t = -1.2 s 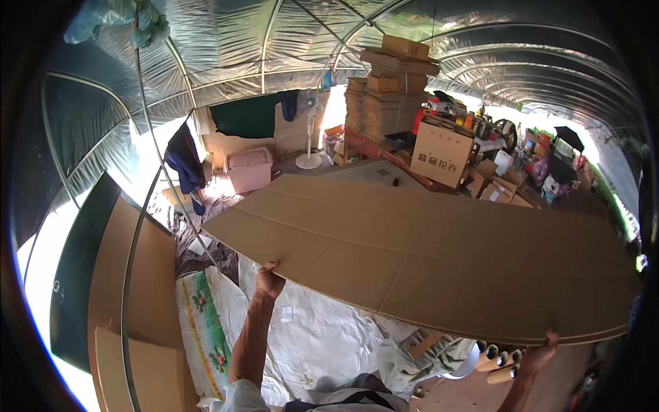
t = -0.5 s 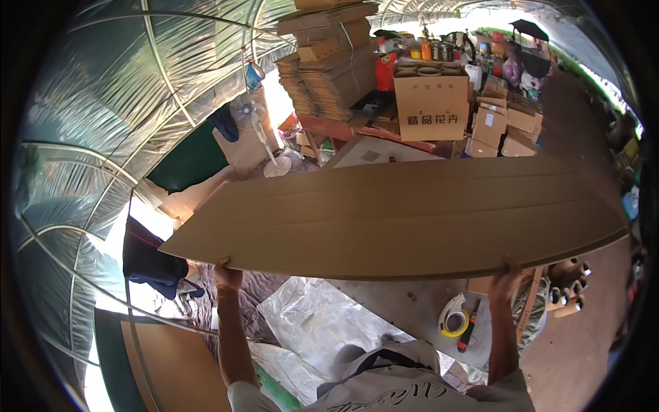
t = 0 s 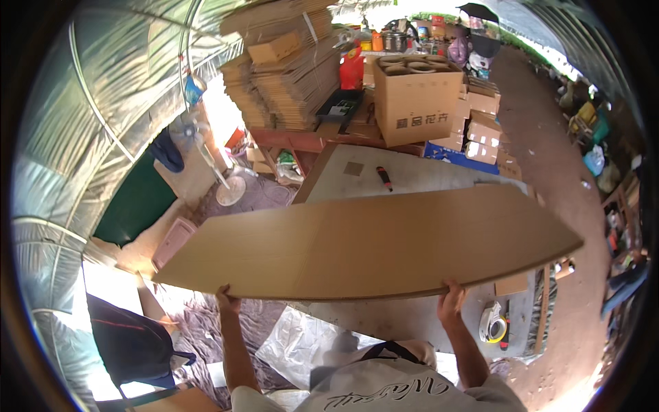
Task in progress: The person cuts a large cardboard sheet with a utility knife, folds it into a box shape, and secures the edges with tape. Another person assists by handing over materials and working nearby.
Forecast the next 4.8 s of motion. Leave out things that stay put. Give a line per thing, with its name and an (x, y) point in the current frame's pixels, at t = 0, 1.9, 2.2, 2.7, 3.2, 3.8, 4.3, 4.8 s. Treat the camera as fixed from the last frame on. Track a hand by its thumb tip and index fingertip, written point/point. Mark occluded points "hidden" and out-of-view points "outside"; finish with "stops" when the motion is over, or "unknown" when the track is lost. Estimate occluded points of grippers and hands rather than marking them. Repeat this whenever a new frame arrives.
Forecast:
large creased cardboard sheet: (360, 245) (248, 249) (248, 249) (248, 249) (248, 249) (259, 245) (256, 237) (254, 219)
large creased cardboard sheet: (360, 298) hidden hidden hidden (259, 184) stops
left hand: (228, 283)/(229, 276) (275, 265)/(275, 264) (254, 327)/(255, 327) (255, 323)/(256, 323) (287, 280)/(288, 281) (317, 264)/(320, 270) (269, 240)/(272, 239) (233, 224)/(240, 222)
right hand: (443, 289)/(445, 289) (342, 274)/(339, 276) (341, 278)/(340, 280) (333, 243)/(338, 239) (326, 224)/(334, 211) (320, 221)/(330, 210) (321, 226)/(330, 212) (288, 236)/(301, 226)

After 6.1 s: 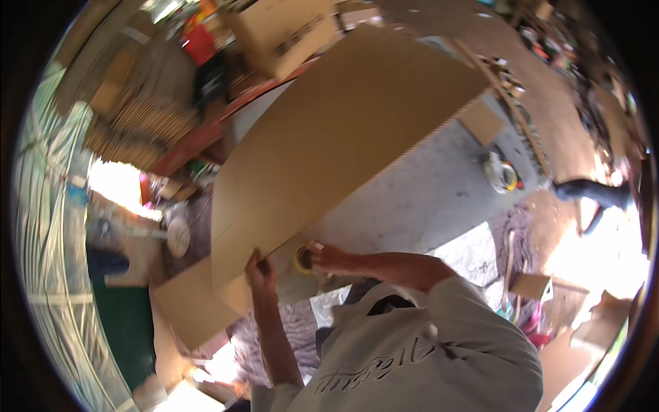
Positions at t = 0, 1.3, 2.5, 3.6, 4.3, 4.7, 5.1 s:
large creased cardboard sheet: (299, 165) (330, 184) (348, 175) (347, 191) (346, 187) (348, 183) (354, 182)
small cardboard strip: (480, 119) (470, 89) (557, 315) hidden hidden hidden hidden
yellow tape roll in white dispenser: (307, 259) (506, 175) (506, 175) (506, 175) (506, 175) (500, 178) (517, 164)
yellow tape roll in white dispenser: (500, 173) (500, 173) (500, 173) (524, 113) stops
red and black utility knife: (515, 177) (515, 177) (515, 177) (515, 177) (513, 162) (506, 167) (529, 159)
left hand: (255, 249)/(254, 245) (307, 275)/(304, 273) (343, 268)/(341, 266) (390, 255)/(378, 252) (385, 252)/(378, 246) (386, 248)/(380, 240) (396, 245)/(396, 244)
right hand: (327, 269)/(318, 261) (483, 137)/(495, 125) (521, 346)/(519, 349) (518, 124)/(519, 116) (502, 174)/(505, 169) (504, 177)/(500, 172) (522, 163)/(523, 160)

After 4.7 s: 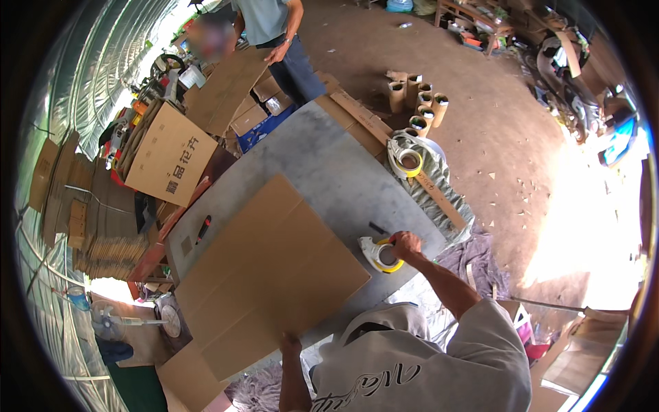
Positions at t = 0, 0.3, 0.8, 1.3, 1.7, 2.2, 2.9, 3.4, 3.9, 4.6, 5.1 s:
large creased cardboard sheet: (259, 280) (260, 281) (259, 299) (245, 304) (242, 267) (275, 272) (277, 259) stops
yellow tape roll in white dispenser: (383, 254) (414, 221) stops
red and black utility knife: (391, 238) (429, 210) (376, 248) (366, 254) (401, 222) (408, 245) (421, 198) (414, 192) stops
left hand: (293, 336)/(287, 329) (300, 332)/(298, 332) (309, 333)/(309, 329) (247, 368)/(248, 360) (223, 350)/(221, 343) (268, 341)/(270, 335) (336, 325)/(335, 327) (362, 242)/(356, 235) (366, 207)/(350, 191) (377, 218)/(351, 195) (377, 203)/(344, 202)
right hand: (396, 245)/(392, 241) (425, 215)/(426, 211) (376, 256)/(382, 249) (359, 263)/(369, 265) (388, 232)/(393, 235) (407, 251)/(410, 250) (422, 198)/(422, 190) (481, 314)/(483, 316) (491, 247)/(492, 249) (442, 150)/(440, 150) (429, 145)/(425, 139)

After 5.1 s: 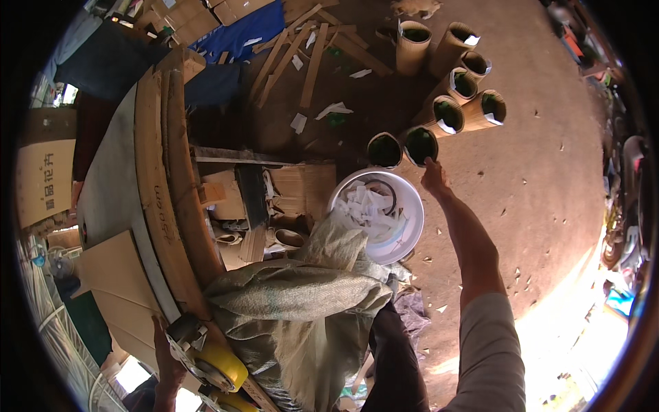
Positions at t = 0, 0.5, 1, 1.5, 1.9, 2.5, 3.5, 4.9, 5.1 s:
corrugated cardboard tube with plant: (419, 147) (453, 186) (489, 327) hidden outside (137, 350) (135, 353) (147, 340) (147, 344)
white paper label: hidden hidden (516, 293) hidden (101, 362) (137, 343) (144, 360) (241, 399) (241, 399)
left hand: (193, 351)/(160, 320) (199, 352)/(163, 316) (218, 334)/(179, 298) (225, 351)/(208, 332) (227, 382)/(212, 369) (181, 356)/(178, 347) (148, 358)/(148, 351) (143, 342)/(125, 314) (143, 342)/(126, 318)
right hand: (423, 177)/(424, 160) (454, 199)/(460, 204) (500, 331)/(505, 334) unknown

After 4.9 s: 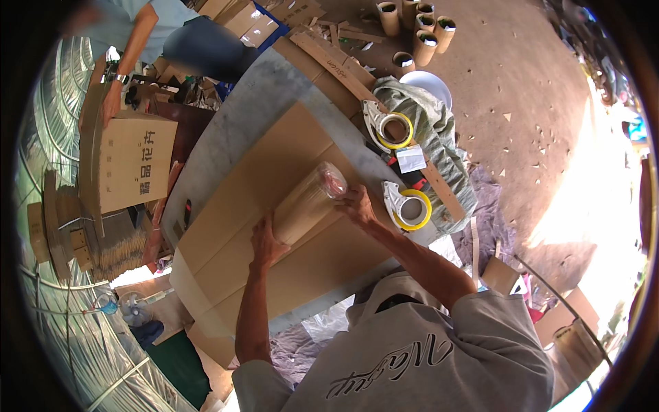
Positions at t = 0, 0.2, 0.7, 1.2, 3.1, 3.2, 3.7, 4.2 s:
red and black utility knife: (404, 171) (404, 171) (404, 171) (401, 162) (353, 298) (352, 303) (311, 274) (291, 248)
corrugated cardboard tube with plant: (308, 203) (310, 202) (318, 199) (321, 200) (309, 209) stops
left hand: (288, 246)/(271, 211) (289, 244)/(275, 210) (293, 241)/(280, 206) (298, 243)/(283, 206) (287, 256)/(271, 240) (288, 261)/(272, 245) (285, 261)/(273, 249) (277, 262)/(269, 249)
right hand: (335, 208)/(345, 187) (338, 210)/(352, 189) (350, 226)/(353, 206) (394, 162)/(394, 161) (350, 290)/(352, 294) (347, 294)/(349, 296) (313, 275)/(313, 268) (294, 251)/(294, 238)

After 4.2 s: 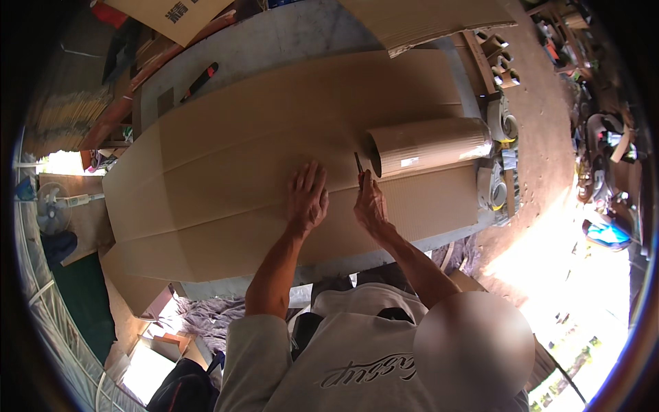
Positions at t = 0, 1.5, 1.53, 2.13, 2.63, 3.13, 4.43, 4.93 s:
red and black utility knife: (362, 180) (361, 174) (361, 175) (361, 174) (361, 178) (370, 229) (389, 235) (435, 236)
left hand: (325, 192)/(323, 171) (325, 193)/(323, 171) (325, 193)/(323, 171) (325, 191)/(323, 170) (325, 190)/(323, 169) (325, 191)/(321, 169) (324, 193)/(321, 170) (350, 185)/(336, 166)
right hand: (362, 186)/(368, 169) (358, 194)/(365, 168) (358, 192)/(366, 168) (361, 191)/(367, 176) (362, 197)/(367, 177) (371, 231)/(367, 230) (390, 239)/(384, 240) (433, 236)/(431, 239)

